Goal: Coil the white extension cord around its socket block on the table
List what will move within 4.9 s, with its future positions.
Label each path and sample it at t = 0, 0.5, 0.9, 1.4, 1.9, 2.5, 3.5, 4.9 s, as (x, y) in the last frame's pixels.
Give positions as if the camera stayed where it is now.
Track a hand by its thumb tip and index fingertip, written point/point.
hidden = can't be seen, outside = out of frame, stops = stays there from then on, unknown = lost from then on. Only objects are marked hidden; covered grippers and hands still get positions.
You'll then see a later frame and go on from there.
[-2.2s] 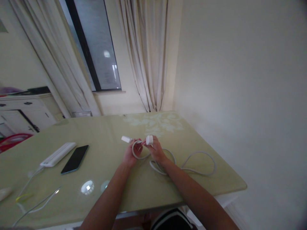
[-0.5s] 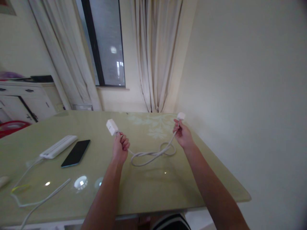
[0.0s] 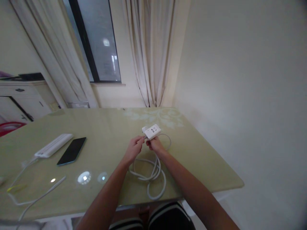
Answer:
white extension cord with socket block: (151, 153) (153, 154) (151, 154) (151, 154) (149, 149) (150, 148) (151, 150) (153, 146)
left hand: (146, 137)/(145, 143) (147, 139)/(144, 137) (146, 142)/(147, 142) (145, 139)/(145, 139) (142, 136)/(142, 137) (147, 142)/(141, 139) (148, 144)/(142, 140) (143, 136)/(141, 136)
right hand: (146, 136)/(145, 139) (142, 138)/(140, 138) (143, 144)/(141, 141) (141, 145)/(139, 136) (143, 137)/(143, 134) (151, 131)/(156, 130) (160, 132)/(164, 128) (157, 127)/(157, 127)

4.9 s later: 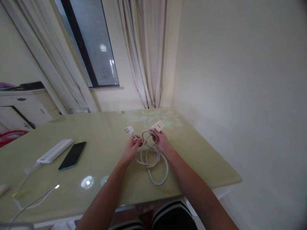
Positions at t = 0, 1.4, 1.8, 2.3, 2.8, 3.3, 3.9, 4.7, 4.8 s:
white extension cord with socket block: (151, 147) (146, 133) (142, 130) (112, 131) (110, 134) (110, 134) (112, 133) (156, 134) (158, 134)
left hand: (140, 137)/(139, 138) (151, 148)/(153, 140) (148, 140)/(150, 134) (117, 138)/(120, 134) (140, 142)/(142, 142) (140, 142)/(142, 142) (113, 141)/(114, 142) (154, 147)/(158, 145) (152, 144)/(156, 143)
right hand: (155, 128)/(154, 128) (162, 129)/(160, 130) (162, 129)/(161, 130) (156, 130)/(154, 132) (149, 137)/(148, 138) (148, 138)/(147, 139) (147, 139)/(146, 140) (152, 131)/(152, 135) (154, 130)/(155, 133)

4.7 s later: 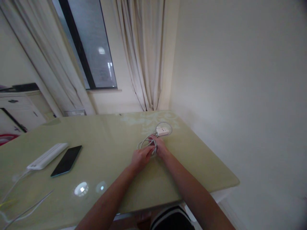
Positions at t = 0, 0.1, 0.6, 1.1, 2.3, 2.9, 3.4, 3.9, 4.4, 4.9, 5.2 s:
white extension cord with socket block: (155, 137) (156, 137) (144, 146) (147, 143) (146, 148) (148, 148) (144, 148) (144, 150) stops
left hand: (153, 151)/(156, 148) (150, 147)/(154, 146) (142, 140)/(144, 141) (145, 143)/(144, 142) (141, 142)/(140, 146) (143, 141)/(141, 142) (139, 140)/(139, 140) (140, 141)/(142, 144) (139, 141)/(141, 144) stops
right hand: (150, 134)/(151, 138) (152, 133)/(153, 136) (142, 141)/(140, 144) (147, 136)/(148, 134) (142, 144)/(143, 142) (143, 141)/(144, 140) (145, 143)/(144, 140) (147, 145)/(144, 143) (144, 144)/(143, 143) (141, 146)/(139, 144) (142, 146)/(140, 143)

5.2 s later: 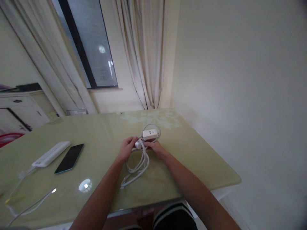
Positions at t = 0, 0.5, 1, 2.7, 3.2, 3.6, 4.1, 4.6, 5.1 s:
white extension cord with socket block: (144, 149) (146, 148) (147, 145) (161, 137) (159, 144) (158, 147) (158, 143) (156, 136) (154, 134)
left hand: (138, 137)/(140, 141) (140, 140)/(140, 137) (137, 138)/(135, 131) (155, 153)/(158, 146) (151, 168)/(150, 163) (136, 177)/(132, 162) (142, 180)/(142, 177) (152, 165)/(152, 155) (145, 137)/(144, 134)
right hand: (142, 144)/(141, 141) (146, 137)/(145, 138) (150, 132)/(149, 134) (166, 128)/(166, 128) (168, 128)/(168, 129) (171, 129)/(172, 128) (165, 129)/(169, 125) (156, 131)/(160, 131) (159, 130)/(161, 127)

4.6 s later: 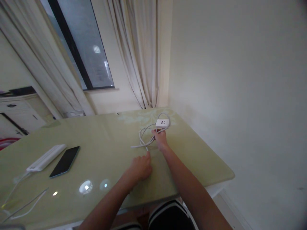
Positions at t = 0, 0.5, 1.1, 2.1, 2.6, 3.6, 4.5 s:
left hand: (149, 163)/(149, 154) (141, 136)/(140, 133) (137, 136)/(140, 133) (146, 152)/(145, 152) (145, 152)/(144, 153) (122, 133)/(125, 136) (120, 134)/(118, 140)
right hand: (152, 130)/(156, 130) (154, 129)/(157, 125) (148, 135)/(149, 132) (153, 133)/(153, 133) (154, 133)/(155, 132) (158, 129)/(158, 125) (159, 129)/(158, 125)

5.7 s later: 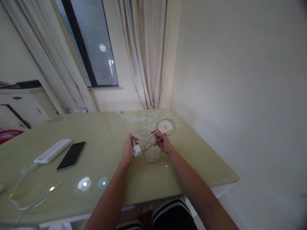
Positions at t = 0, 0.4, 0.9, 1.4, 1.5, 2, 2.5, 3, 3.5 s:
white extension cord with socket block: (153, 139) (152, 137) (149, 139) (152, 139) (155, 138) (155, 140) (157, 144) (158, 145) (159, 146)
left hand: (138, 139)/(136, 138) (125, 136)/(124, 129) (118, 136)/(116, 130) (121, 135)/(116, 132) (122, 136)/(117, 133) (137, 149)/(141, 142) (138, 145)/(137, 141) (136, 141)/(139, 140) (142, 146)/(144, 145)
right hand: (157, 132)/(152, 132) (158, 130)/(153, 132) (160, 126)/(151, 130) (174, 123)/(171, 126) (178, 123)/(175, 126) (168, 123)/(166, 127) (171, 121)/(166, 123) (167, 123)/(164, 126) (173, 121)/(165, 124)

